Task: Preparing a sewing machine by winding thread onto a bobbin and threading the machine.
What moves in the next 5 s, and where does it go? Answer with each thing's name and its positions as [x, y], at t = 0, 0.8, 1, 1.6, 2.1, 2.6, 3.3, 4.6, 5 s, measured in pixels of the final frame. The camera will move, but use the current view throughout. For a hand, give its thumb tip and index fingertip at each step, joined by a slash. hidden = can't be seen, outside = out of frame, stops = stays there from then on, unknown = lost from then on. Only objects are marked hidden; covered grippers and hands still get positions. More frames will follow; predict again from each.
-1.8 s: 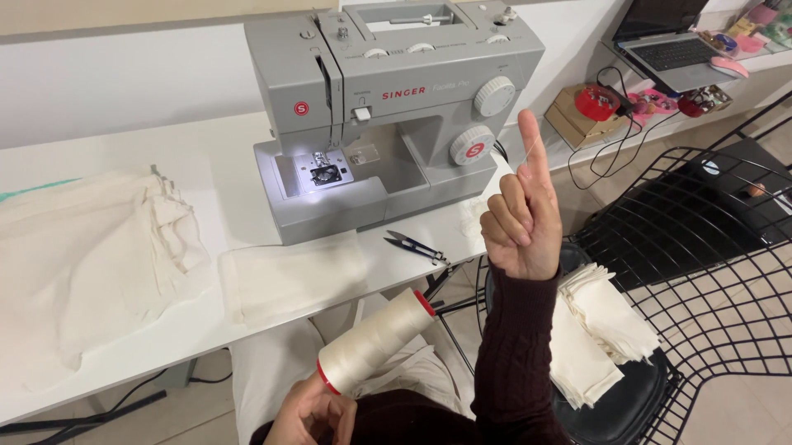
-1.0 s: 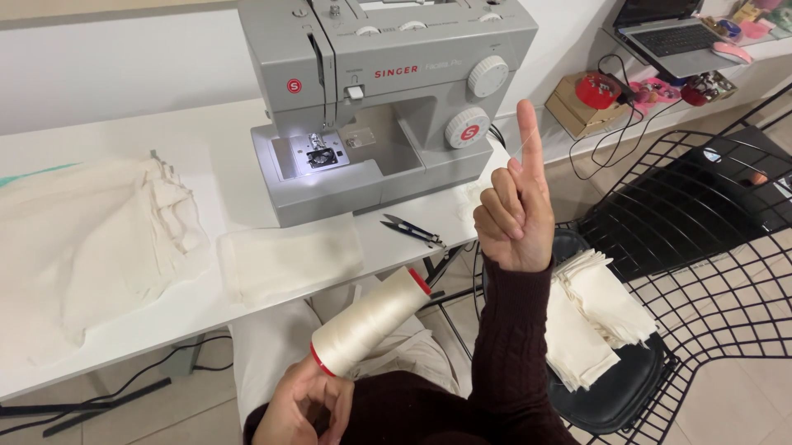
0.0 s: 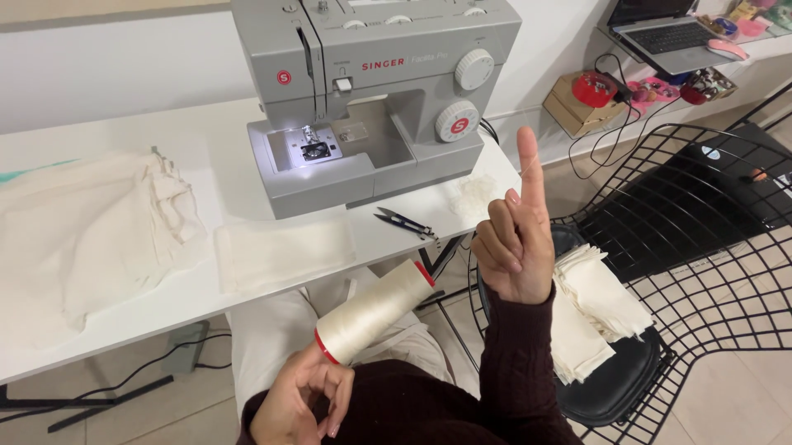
left hand: [326, 421]/[364, 328] [341, 369]/[366, 342] [345, 382]/[368, 342] [340, 365]/[364, 340] [352, 385]/[367, 335] [354, 406]/[368, 340] [351, 399]/[367, 338] [358, 397]/[370, 338] [356, 394]/[371, 341]

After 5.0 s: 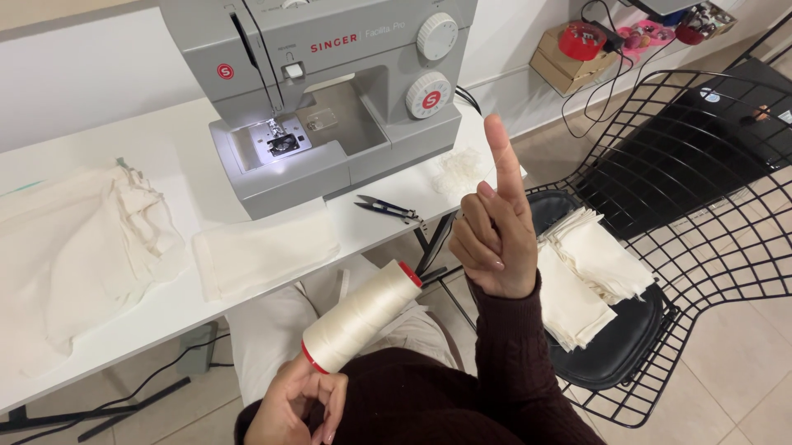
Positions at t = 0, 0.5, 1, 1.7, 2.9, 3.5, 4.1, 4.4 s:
left hand: [343, 396]/[356, 340] [340, 401]/[354, 340] [344, 414]/[354, 338] [342, 393]/[358, 337] [339, 429]/[358, 336] [337, 436]/[357, 336] [344, 427]/[363, 342] [344, 431]/[362, 342]
right hand: [476, 193]/[486, 122] [470, 192]/[475, 121] [465, 191]/[470, 123] [467, 196]/[464, 130] [470, 196]/[468, 131] [465, 194]/[464, 128] [470, 194]/[463, 134] [477, 195]/[471, 137]

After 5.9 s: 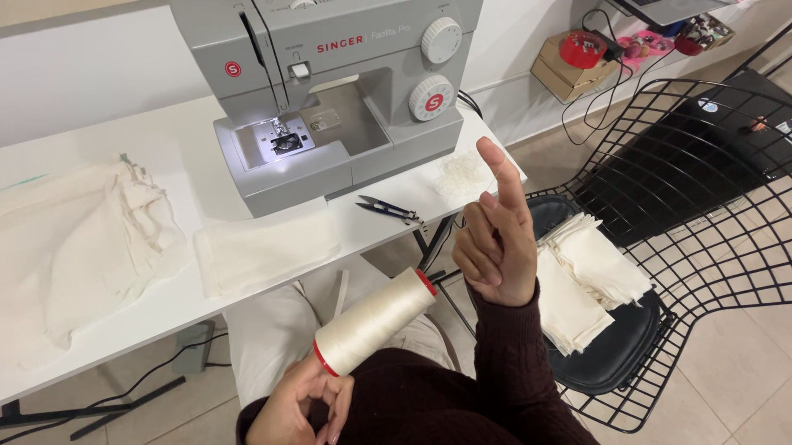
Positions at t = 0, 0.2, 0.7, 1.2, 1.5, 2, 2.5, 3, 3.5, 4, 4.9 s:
cream thread cone with red core: [374, 321] [374, 322] [370, 324] [375, 323] [375, 323] [377, 323] [378, 325] [378, 325] [354, 316] [321, 270] [187, 201]
left hand: [344, 434]/[365, 338] [342, 434]/[366, 339] [348, 438]/[364, 342] outside/[365, 341] outside/[365, 338] outside/[368, 340] [350, 444]/[368, 339] outside/[369, 341] [319, 372]/[340, 321] [317, 310]/[262, 274] [218, 217]/[193, 189]
right hand: [485, 199]/[480, 144] [485, 198]/[480, 143] [483, 197]/[476, 141] [484, 197]/[475, 143] [485, 199]/[478, 144] [485, 200]/[474, 147] [490, 201]/[475, 160] [495, 199]/[473, 161] [450, 240]/[449, 174] [339, 295]/[330, 220] outside

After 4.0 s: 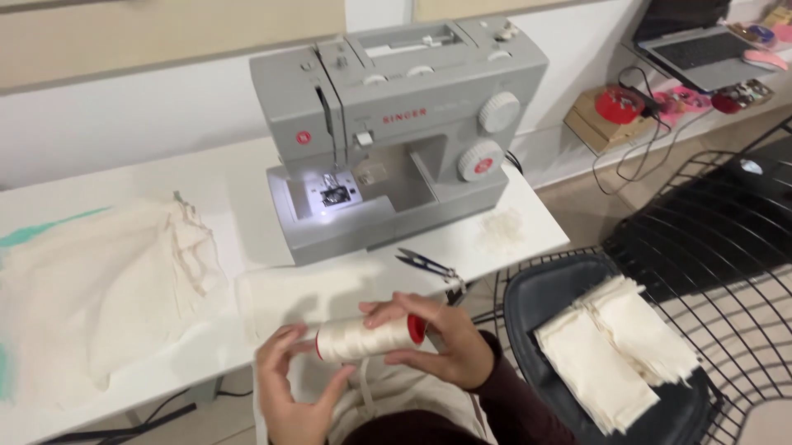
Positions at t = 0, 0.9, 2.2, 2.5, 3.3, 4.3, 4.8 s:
cream thread cone with red core: [369, 337] [232, 249] [239, 236] stops
small bobbin of cream thread: [502, 36] [492, 23] hidden [315, 244] [310, 210] [328, 197] [322, 204]
left hand: [355, 370]/[305, 332] [259, 260]/[237, 231] [353, 270]/[335, 210] [281, 282]/[288, 301] [290, 128]/[296, 133] [203, 140]/[209, 115] [328, 227]/[323, 209]
right hand: [388, 369]/[389, 299] [500, 47]/[499, 31] [329, 272]/[324, 259] [335, 265]/[333, 248] [322, 233]/[316, 217] [342, 213]/[332, 194] [336, 225]/[336, 201]

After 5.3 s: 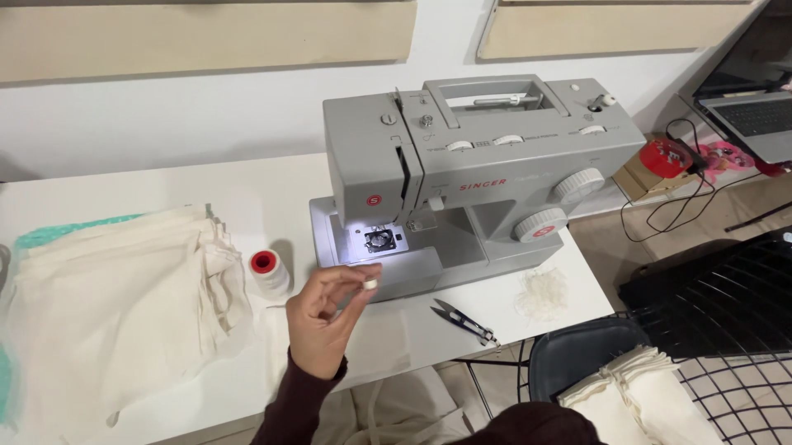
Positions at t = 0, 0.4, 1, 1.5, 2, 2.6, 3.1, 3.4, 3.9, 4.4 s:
cream thread cone with red core: [270, 274] [270, 274] [270, 274] [270, 274] [270, 274] [270, 274] [270, 274] [270, 274] [240, 259] [364, 330]
small bobbin of cream thread: [370, 284] [393, 323] hidden hidden [376, 238] stops
clear plastic bobbin cover plate: [422, 222] [422, 222] hidden hidden hidden [387, 238] [378, 240] [374, 242] [374, 238] [377, 245]
left hand: [374, 295]/[361, 278] [393, 337]/[384, 322] [361, 254]/[355, 264] [360, 255]/[356, 263] [308, 247]/[304, 245] [274, 174]/[272, 177] [225, 219]/[225, 199] [264, 275]/[258, 240] [256, 269]/[238, 226] [371, 317]/[374, 317]

